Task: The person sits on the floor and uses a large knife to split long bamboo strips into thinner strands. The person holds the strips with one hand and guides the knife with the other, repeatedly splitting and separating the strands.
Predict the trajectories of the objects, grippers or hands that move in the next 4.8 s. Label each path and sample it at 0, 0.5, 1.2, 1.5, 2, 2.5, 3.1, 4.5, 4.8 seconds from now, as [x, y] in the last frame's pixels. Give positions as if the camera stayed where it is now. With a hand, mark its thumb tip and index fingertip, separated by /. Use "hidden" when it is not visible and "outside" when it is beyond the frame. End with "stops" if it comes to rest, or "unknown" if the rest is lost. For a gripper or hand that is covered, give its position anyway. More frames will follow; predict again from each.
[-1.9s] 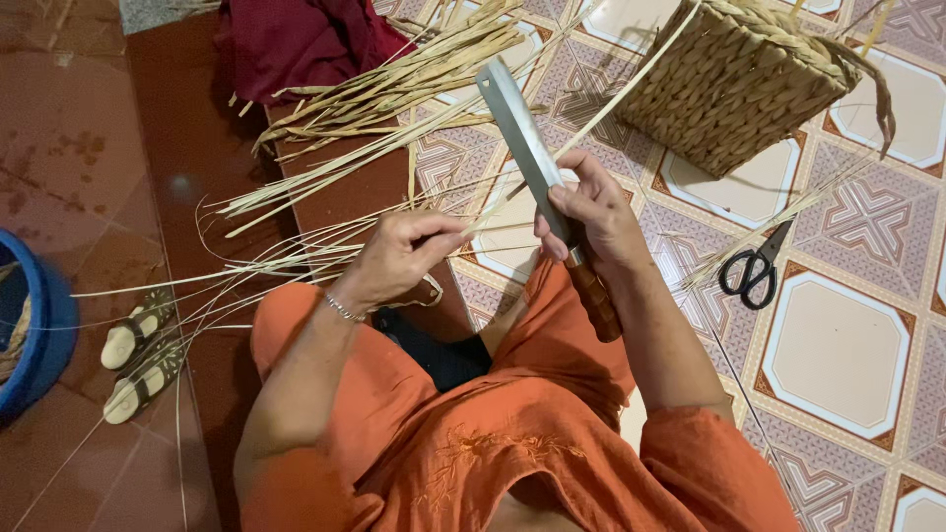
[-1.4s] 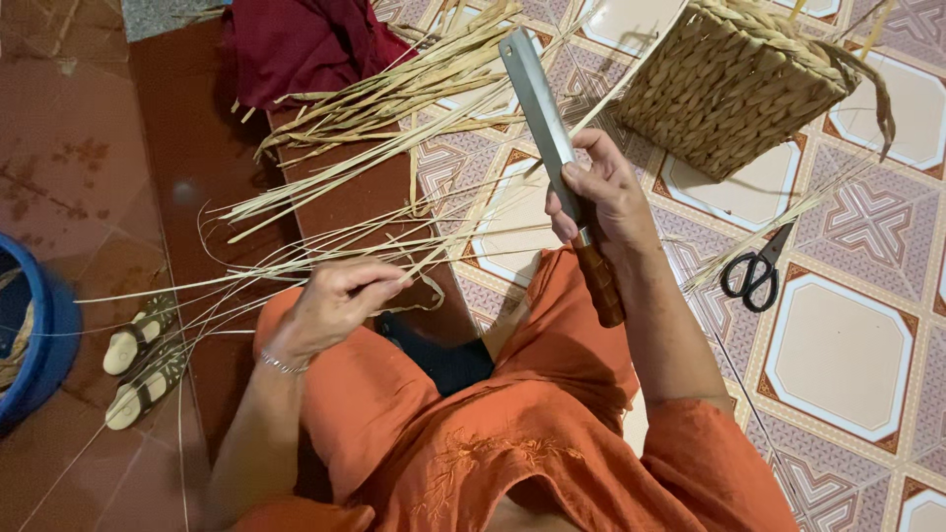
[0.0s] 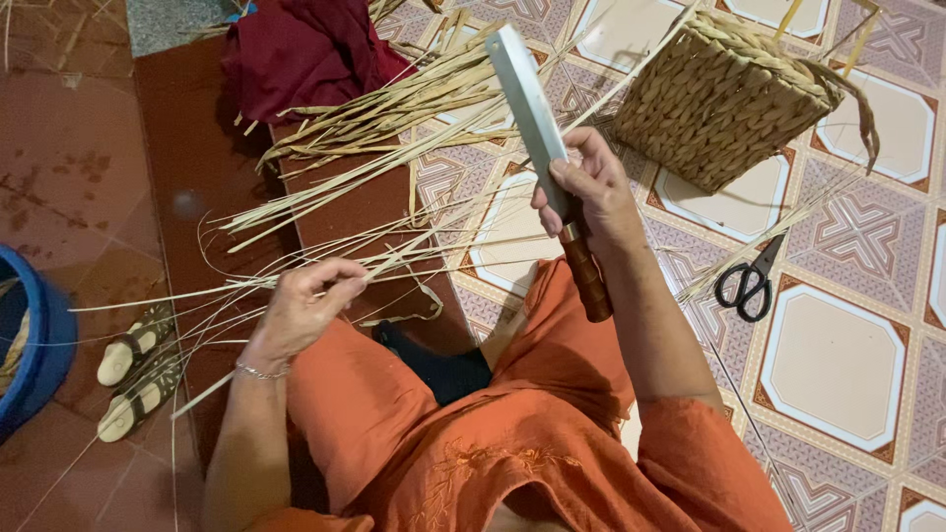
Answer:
large knife with wooden handle: [550, 174] [541, 165] [517, 185] [545, 165] [576, 153] [549, 172] [586, 160] [450, 235] [449, 235]
long bamboo strip: [495, 185] [495, 172] [496, 173] [482, 175] [521, 154] [506, 177] [533, 161] [476, 192] [475, 191]
left hand: [361, 285]/[369, 281] [328, 294]/[334, 281] [362, 274]/[368, 268] [318, 288]/[326, 281] [275, 295]/[279, 289] [364, 294]/[370, 269] [356, 258]/[363, 255] [415, 238]/[418, 245] [420, 241]/[426, 235]
right hand: [556, 161]/[560, 147] [539, 154]/[546, 139] [520, 175]/[522, 159] [549, 153]/[556, 134] [585, 138]/[587, 121] [553, 162]/[561, 146] [593, 151]/[598, 136] [459, 229]/[445, 203] [457, 230]/[452, 218]

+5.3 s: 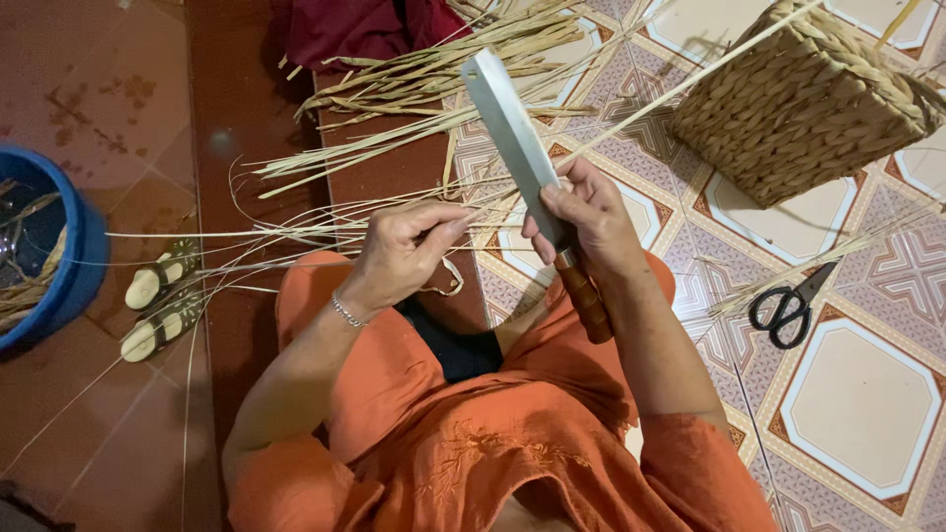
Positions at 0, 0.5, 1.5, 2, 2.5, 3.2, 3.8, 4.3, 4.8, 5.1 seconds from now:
large knife with wooden handle: [538, 197] [560, 183] [555, 156] [474, 217] [487, 206] [528, 177] [510, 197] [630, 144] [507, 223] [715, 117]
long bamboo strip: [525, 186] [524, 180] [457, 199] [452, 218] [447, 218] [443, 224] [443, 231] [450, 211] [445, 221] [479, 206]
left hand: [459, 224]/[469, 213] [407, 248]/[413, 237] [312, 304]/[319, 291] [444, 227]/[450, 226] [430, 243]/[443, 228] [381, 281]/[393, 270] [430, 252]/[439, 242] [400, 251]/[410, 245] [433, 242]/[440, 235] [344, 298]/[356, 303]
right hand: [549, 186]/[545, 181] [569, 175]/[559, 176] [561, 140]/[555, 137] [479, 204]/[481, 195] [493, 191]/[498, 181] [536, 161]/[544, 149] [516, 184]/[521, 172] [629, 120]/[631, 111] [513, 207]/[501, 179] [738, 59]/[736, 32]

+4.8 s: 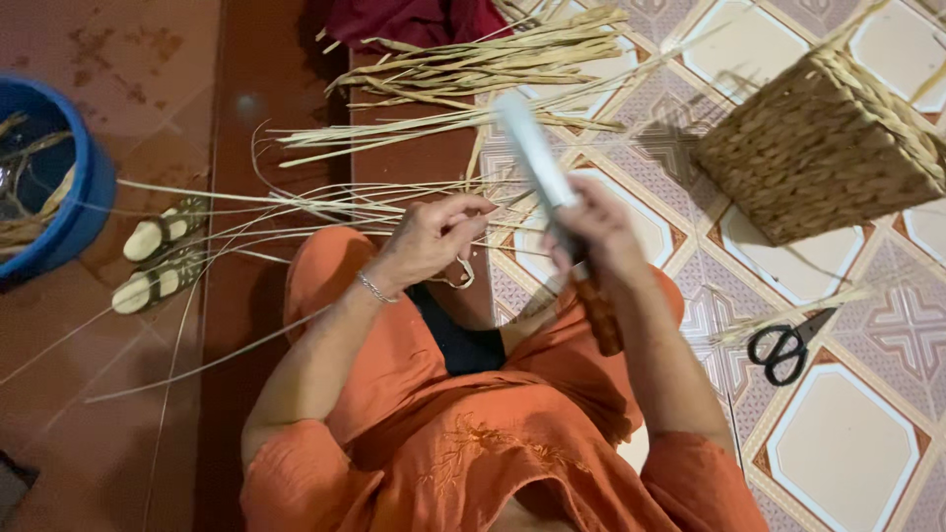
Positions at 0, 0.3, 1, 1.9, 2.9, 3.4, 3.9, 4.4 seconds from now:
large knife with wooden handle: [559, 219] [779, 147] [528, 237] [498, 264] [555, 217] [516, 251] [597, 193] [463, 287]
long bamboo strip: [495, 207] [530, 197] [489, 227] [471, 259] [453, 262] [448, 252] [478, 227] [470, 248]
left hand: [480, 226]/[486, 220] [378, 268]/[388, 275] [493, 228]/[489, 239] [462, 260]/[460, 275] [399, 300]/[411, 292] [421, 276]/[432, 271] [395, 290]/[410, 287] [432, 278]/[437, 287]
right hand: [569, 203]/[559, 174] [816, 93]/[818, 67] [536, 220]/[530, 201] [499, 251]/[496, 246] [552, 210]/[552, 212] [517, 238]/[501, 218] [591, 165]/[587, 156] [464, 276]/[459, 265]

